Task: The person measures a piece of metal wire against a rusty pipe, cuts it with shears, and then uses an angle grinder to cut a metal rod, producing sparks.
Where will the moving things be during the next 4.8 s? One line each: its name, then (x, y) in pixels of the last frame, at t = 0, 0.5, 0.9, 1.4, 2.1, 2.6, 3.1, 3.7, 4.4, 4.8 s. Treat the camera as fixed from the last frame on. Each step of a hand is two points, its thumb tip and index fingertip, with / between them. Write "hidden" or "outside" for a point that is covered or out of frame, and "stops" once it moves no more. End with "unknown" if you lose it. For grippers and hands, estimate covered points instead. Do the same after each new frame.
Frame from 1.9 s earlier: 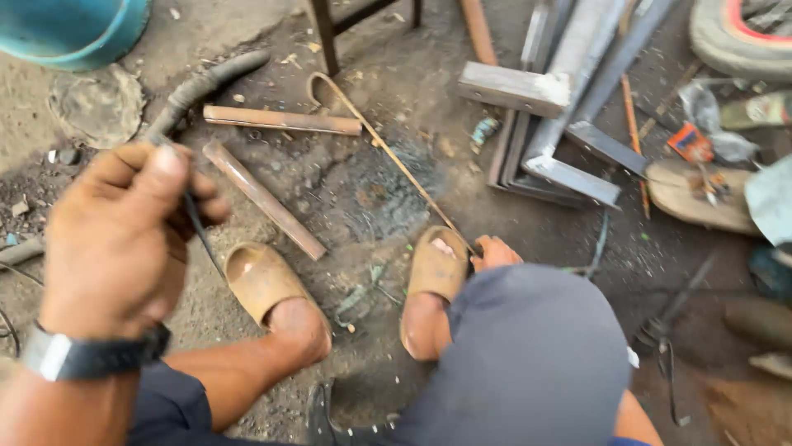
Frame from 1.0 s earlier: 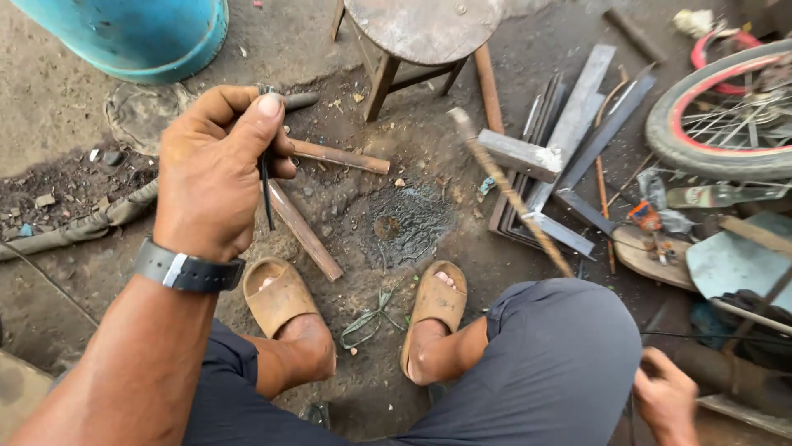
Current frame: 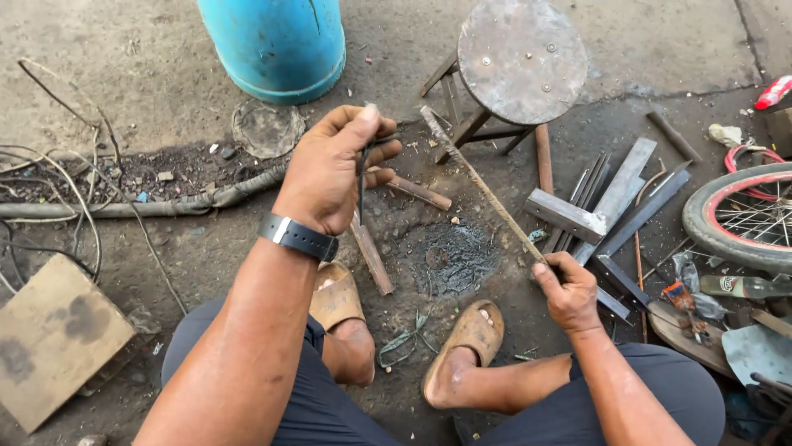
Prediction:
rusty metal rod with hooked end: (491, 198) (457, 242) (473, 243) (487, 244) (484, 244) (495, 253) (487, 258) (486, 259) (484, 252) (483, 203)
short grey-green wire strip: (361, 173) (418, 212) (428, 218) (431, 228) (514, 195) (486, 208) (474, 213) (473, 219) (468, 227) (472, 179)
left hand: (373, 109)/(372, 121) (459, 172)/(454, 181) (463, 174)/(463, 187) (465, 182)/(462, 194) (452, 171)/(456, 184) (469, 201)/(476, 197) (470, 215)/(472, 209) (469, 214)/(474, 212) (472, 219)/(468, 224) (428, 175)/(420, 192)
right hand: (539, 265)/(539, 265) (479, 294)/(486, 287) (490, 256)/(490, 246) (428, 247)/(416, 239) (522, 208)/(522, 198) (495, 214)/(494, 198) (488, 215)/(474, 208) (485, 227)/(477, 219) (469, 239)/(471, 228) (487, 213)/(494, 201)

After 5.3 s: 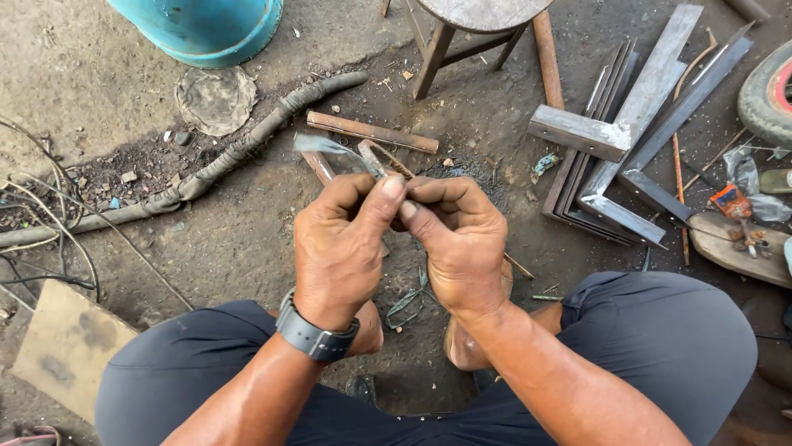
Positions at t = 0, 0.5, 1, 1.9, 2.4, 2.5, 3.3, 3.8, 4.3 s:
rusty metal rod with hooked end: (427, 188) (447, 190) (450, 195) (465, 195) (484, 221) (484, 221) (453, 219) (438, 230) (439, 205)
short grey-green wire strip: (365, 164) (350, 171) (342, 174) (384, 206) (435, 230) (434, 227) (414, 232) (401, 229) (393, 199)
left hand: (394, 186)/(397, 197) (387, 206)/(387, 206) (381, 209)/(381, 203) (432, 235)/(437, 215) (439, 272)/(447, 261) (434, 274)/(443, 267) (418, 283)/(421, 278) (403, 285)/(409, 277) (396, 252)/(401, 239)
right hand: (403, 210)/(418, 197) (410, 234)/(405, 221) (392, 228)/(388, 219) (407, 199)/(352, 194) (435, 209)/(431, 202) (448, 203)/(429, 203) (443, 216)/(421, 209) (439, 221)/(406, 211) (428, 201)/(414, 176)

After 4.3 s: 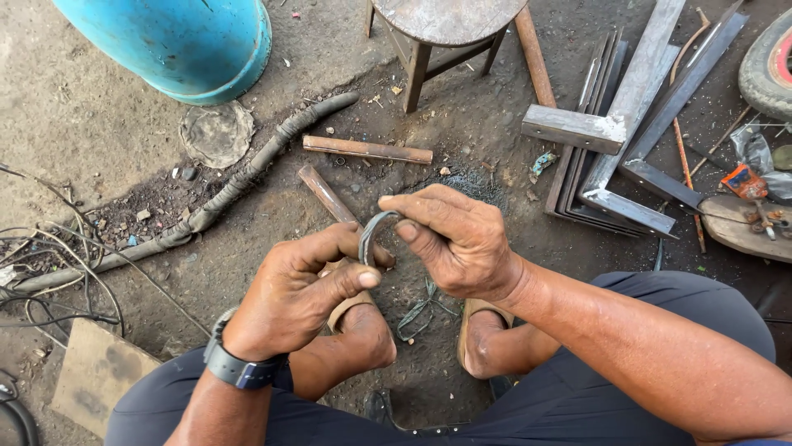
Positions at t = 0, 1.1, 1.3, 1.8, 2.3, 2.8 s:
rusty metal rod with hooked end: (415, 229) (445, 219) (450, 218) (436, 223) (429, 200) (490, 214)
short grey-green wire strip: (370, 228) (378, 190) (381, 191) (373, 192) (364, 173) (336, 186)
left hand: (376, 278)/(383, 264) (370, 245)/(374, 196) (370, 245)/(376, 197) (364, 243)/(365, 197) (370, 231)/(359, 173) (320, 206)/(314, 184)
right hand: (402, 227)/(388, 204) (427, 171)/(395, 159) (409, 170)/(394, 178) (403, 185)/(396, 188) (388, 180)/(385, 169) (365, 186)/(361, 182)

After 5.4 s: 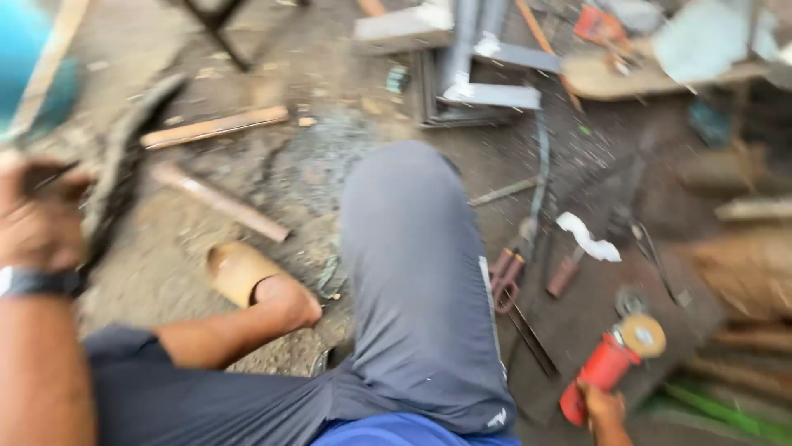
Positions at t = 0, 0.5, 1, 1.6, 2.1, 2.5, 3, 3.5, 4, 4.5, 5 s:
rusty metal rod with hooked end: (52, 56) (85, 73) (80, 1) outside (69, 1) (72, 14) outside (93, 1) (96, 3) outside outside
short grey-green wire strip: (37, 173) (80, 181) (60, 138) (50, 113) (99, 118) (94, 102) (102, 100) (108, 99) (111, 99) (112, 91) (118, 91)
red angle grinder: (606, 365) (618, 319) (640, 232) outside outside outside outside outside outside stops
left hand: (28, 163)/(48, 165) (58, 161)/(66, 170) (61, 144)/(69, 151) (60, 119)/(65, 136) (98, 130)/(117, 140) (94, 117)/(113, 125) (102, 117)/(115, 116) (104, 112)/(123, 116) (108, 115)/(129, 116) (107, 106)/(135, 105) (115, 103)/(136, 106)

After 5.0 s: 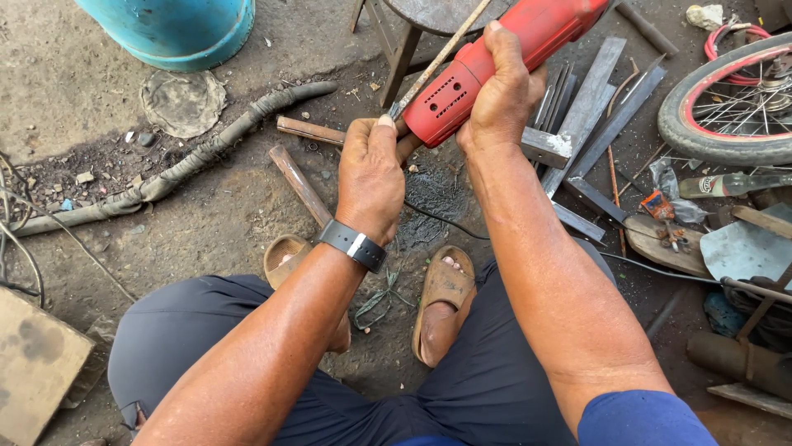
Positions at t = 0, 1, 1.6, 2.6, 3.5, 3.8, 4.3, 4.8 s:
rusty metal rod with hooked end: (442, 56) (403, 39) (406, 41) (403, 45) (406, 67) (451, 77) (449, 145) (456, 153)
short grey-green wire strip: (392, 113) (352, 87) (354, 90) (355, 91) (350, 126) (399, 162) (415, 186) hidden
red angle grinder: (505, 58) (451, 155) (442, 155) (438, 149) (500, 119) (512, 91) (495, 91) (505, 92)
left hand: (385, 120)/(393, 128) (334, 93)/(332, 112) (336, 94)/(337, 113) (337, 95)/(338, 115) (338, 130)/(349, 138) (395, 168)/(401, 177) (408, 187)/(402, 203) (369, 181)/(369, 173)
right hand: (495, 32)/(508, 36) (431, 185)/(471, 121) (423, 186)/(461, 117) (421, 184)/(456, 115) (468, 138)/(504, 88) (515, 82)/(493, 73) (492, 89)/(477, 78) (498, 110)/(492, 73)

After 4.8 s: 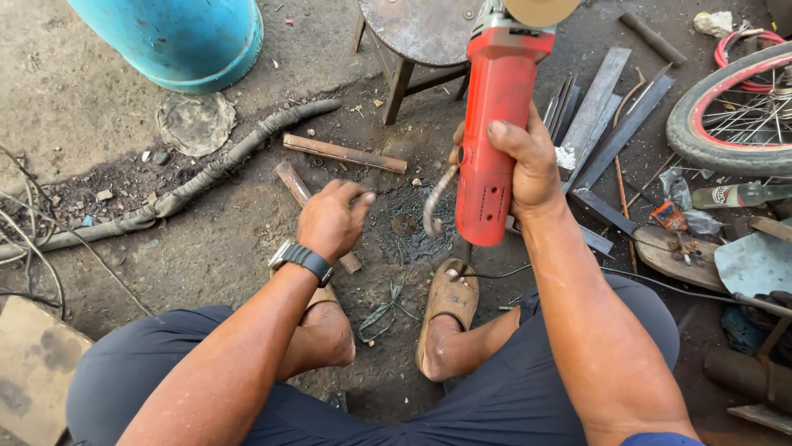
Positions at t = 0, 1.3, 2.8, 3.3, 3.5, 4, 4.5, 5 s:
rusty metal rod with hooked end: (453, 171) (280, 151) (286, 161) (292, 156) (301, 142) (305, 134) stops
red angle grinder: (500, 111) (641, 90) (530, 100) (539, 101) (542, 107) stops
left hand: (372, 198)/(372, 189) (335, 115)/(322, 123) (352, 122)/(339, 129) (364, 116)/(351, 116) (369, 110)/(359, 111) (371, 110)/(362, 107) stops
right hand: (492, 130)/(488, 93) (598, 115)/(672, 44) (513, 128)/(548, 61) (520, 126)/(555, 65) (523, 130)/(558, 71) (526, 132)/(563, 72) (526, 134)/(561, 74) (524, 136)/(556, 75)

